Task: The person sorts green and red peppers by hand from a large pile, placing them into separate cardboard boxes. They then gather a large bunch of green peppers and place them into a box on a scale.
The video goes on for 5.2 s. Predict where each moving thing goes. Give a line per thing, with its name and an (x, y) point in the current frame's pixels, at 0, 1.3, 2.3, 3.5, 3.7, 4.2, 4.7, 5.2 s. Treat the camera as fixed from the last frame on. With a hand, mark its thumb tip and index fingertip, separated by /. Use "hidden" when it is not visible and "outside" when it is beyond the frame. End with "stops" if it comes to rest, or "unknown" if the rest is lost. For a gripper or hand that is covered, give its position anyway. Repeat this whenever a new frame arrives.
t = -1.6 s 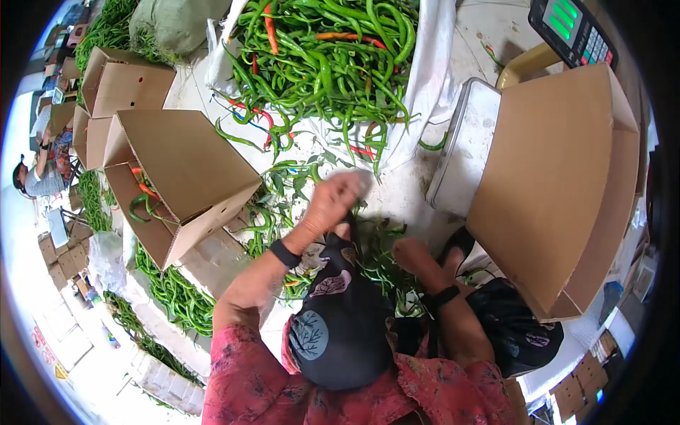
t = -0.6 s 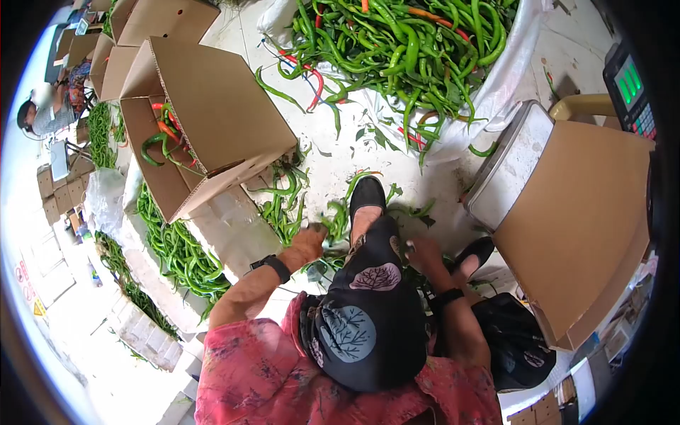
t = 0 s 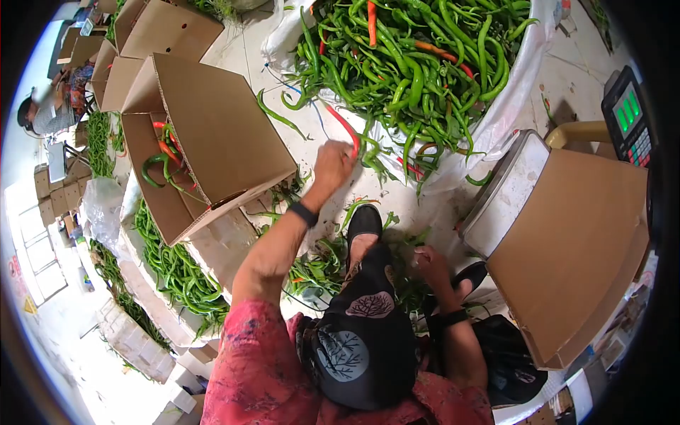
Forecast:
bunch of green peppers: hidden hidden (403, 116) (359, 154) (357, 151) (372, 138) (400, 95) (550, 407)
long green pepper: hidden hidden hidden hidden hidden (409, 156) (467, 131) (578, 375)
left hand: (351, 153)/(347, 150) (358, 102)/(360, 99) (391, 103)/(400, 105) (343, 172)/(353, 156) (354, 158)/(358, 157) (369, 181)/(362, 145) (387, 149)/(385, 92) outside/(578, 361)
right hand: (417, 255)/(418, 251) (413, 257)/(412, 254) (456, 134)/(462, 112) (370, 202)/(379, 166) (364, 202)/(373, 170) (371, 227)/(375, 190) (432, 263)/(441, 237) (521, 412)/(518, 374)

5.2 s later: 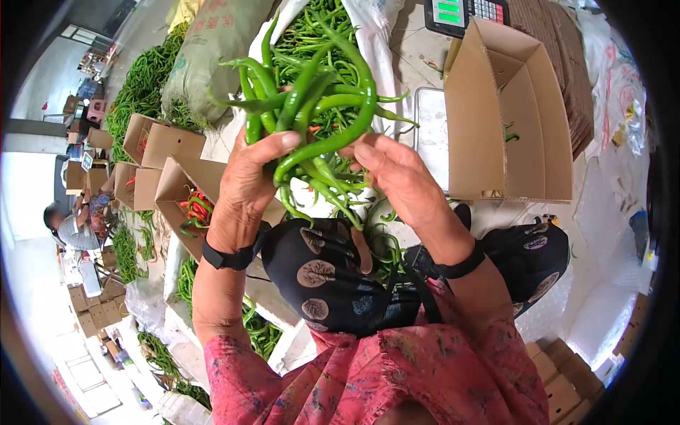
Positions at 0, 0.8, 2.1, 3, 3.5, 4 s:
bunch of green peppers: (303, 112) (355, 183) (369, 177) (329, 178) (326, 179) (289, 203)
long green pepper: (364, 106) (453, 165) hidden hidden hidden hidden
long green pepper: hidden hidden (376, 156) (341, 166) (357, 190) (148, 233)
left hand: (293, 139)/(290, 99) (361, 189)/(352, 169) (384, 196)/(370, 170) (343, 189)/(325, 164) (350, 199)/(334, 170) (322, 201)/(321, 185)
right hand: (362, 150)/(344, 143) (457, 170)/(433, 162) (393, 205)/(408, 214) (425, 239)/(419, 248) (415, 245)/(411, 245) (168, 209)/(179, 209)

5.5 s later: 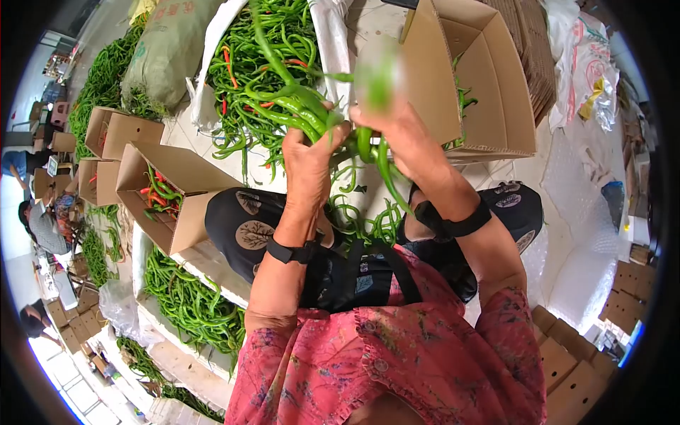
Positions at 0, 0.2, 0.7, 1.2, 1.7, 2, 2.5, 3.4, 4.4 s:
bunch of green peppers: (301, 108) (294, 115) (292, 128) (296, 144) (291, 143) (289, 144) (345, 159) (326, 148) (323, 148)
handful of green peppers: (372, 112) (380, 97) (434, 88) (471, 97) hidden hidden hidden hidden hidden
left hand: (343, 124)/(330, 109) (341, 128)/(326, 110) (302, 130)/(294, 110) (289, 168)/(296, 132) (281, 141)/(280, 115) (279, 146)/(276, 114) (361, 195)/(377, 162) (326, 163)/(346, 111) (332, 141)/(337, 133)
right hand: (356, 107)/(359, 95) (372, 89)/(368, 87) (443, 69)/(424, 59) (500, 79)/(498, 60) (385, 159)/(379, 128) (393, 139)/(379, 146) (392, 136)/(384, 137) (488, 82)/(481, 65) (378, 142)/(370, 117)

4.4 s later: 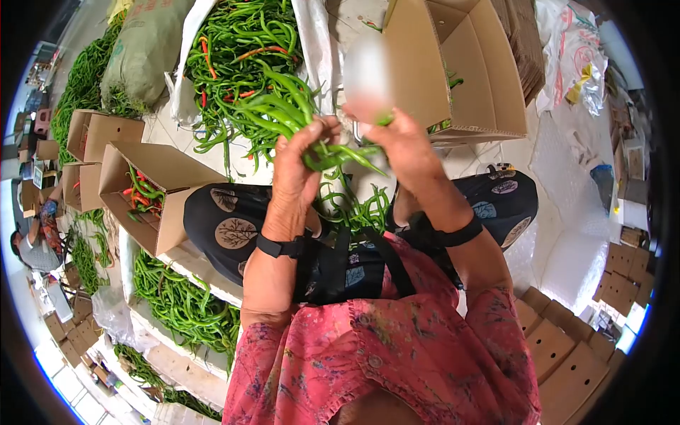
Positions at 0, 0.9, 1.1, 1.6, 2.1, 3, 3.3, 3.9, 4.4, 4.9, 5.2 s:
bunch of green peppers: (306, 133) (318, 148) (312, 146) (354, 144) (476, 66) hidden hidden hidden hidden hidden hidden
bunch of curved green peppers: hidden hidden hidden hidden hidden hidden hidden hidden hidden (263, 142) (259, 126)
few slender green peppers: (380, 117) (397, 98) (429, 85) (460, 87) hidden hidden hidden hidden hidden hidden hidden
left hand: (315, 125)/(321, 117) (325, 143)/(339, 120) (312, 127)/(332, 114) (324, 109)/(358, 109) (174, 141)/(188, 127) (316, 173)/(318, 164) (261, 151)/(257, 146) (253, 122)/(242, 117) (248, 143)/(244, 130) (271, 157)/(275, 147) (257, 133)/(255, 128)
right hand: (364, 124)/(355, 99) (404, 92)/(387, 97) (427, 87)/(414, 86) (346, 166)/(333, 150) (512, 54)/(509, 55) (394, 167)/(401, 153) (380, 193)/(377, 189) (347, 172)/(346, 167) (343, 174)/(342, 169) (338, 176)/(339, 174) (333, 172)/(333, 169)

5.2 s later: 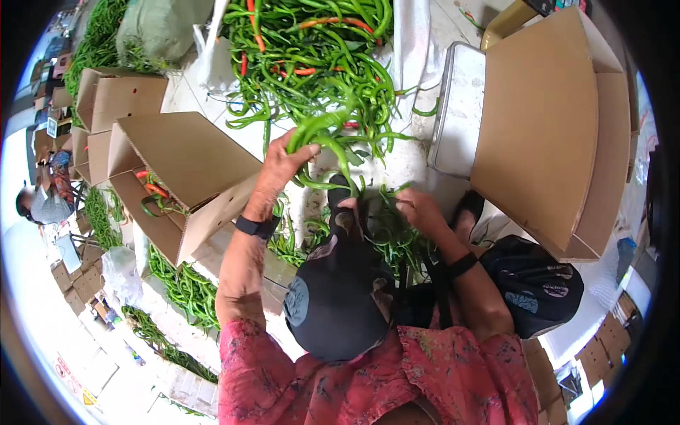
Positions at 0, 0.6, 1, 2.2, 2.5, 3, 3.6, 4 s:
bunch of curved green peppers: (322, 138) (339, 163) (362, 326) (405, 324) (382, 319) (358, 344) (384, 332) (404, 343)
handful of green peppers: hidden hidden (530, 224) (538, 261) (551, 268) (527, 275) (608, 264) (586, 156)
left hand: (318, 149)/(315, 138) (350, 216)/(350, 153) (402, 327)/(415, 281) (421, 330)/(429, 298) (394, 314)/(403, 286) (366, 343)/(378, 306) (388, 333)/(400, 297) (400, 349)/(428, 301)
right hand: (400, 206)/(399, 199) (448, 273)/(411, 207) (546, 222)/(524, 204) (526, 283)/(535, 256) (539, 294)/(548, 264) (503, 310)/(492, 256) (628, 283)/(624, 258) (603, 185)/(607, 166)

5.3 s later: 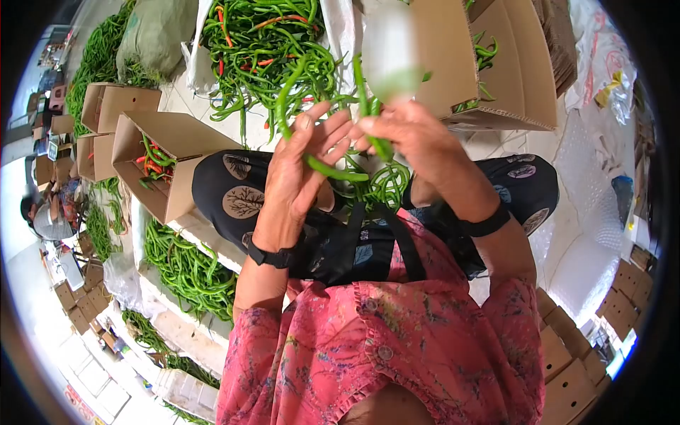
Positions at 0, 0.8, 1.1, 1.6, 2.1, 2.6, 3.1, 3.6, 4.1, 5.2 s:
tangled bunch of green peppers: hidden hidden (300, 69) (316, 61) (280, 35) (270, 30) (257, 34) (297, 113) (306, 145) (305, 131)
curved green pepper: hidden hidden hidden hidden hidden hidden (318, 13) (352, 60) (433, 80) hidden
left hand: (304, 116)/(330, 108) (211, 205)/(202, 189) (289, 90)/(293, 68) (313, 70)/(322, 59) (276, 37)/(272, 16) (260, 40)/(263, 31) (242, 42)/(268, 25) (313, 118)/(315, 92) (306, 139)/(322, 106) (303, 125)/(313, 104)
right hand: (364, 122)/(353, 118) (454, 77)/(458, 48) (373, 161)/(374, 150) (355, 141)/(354, 136) (347, 145)/(348, 138) (346, 144)/(344, 136) (385, 45)/(374, 43) (368, 82)/(378, 64) (450, 94)/(450, 96) (363, 144)/(356, 114)

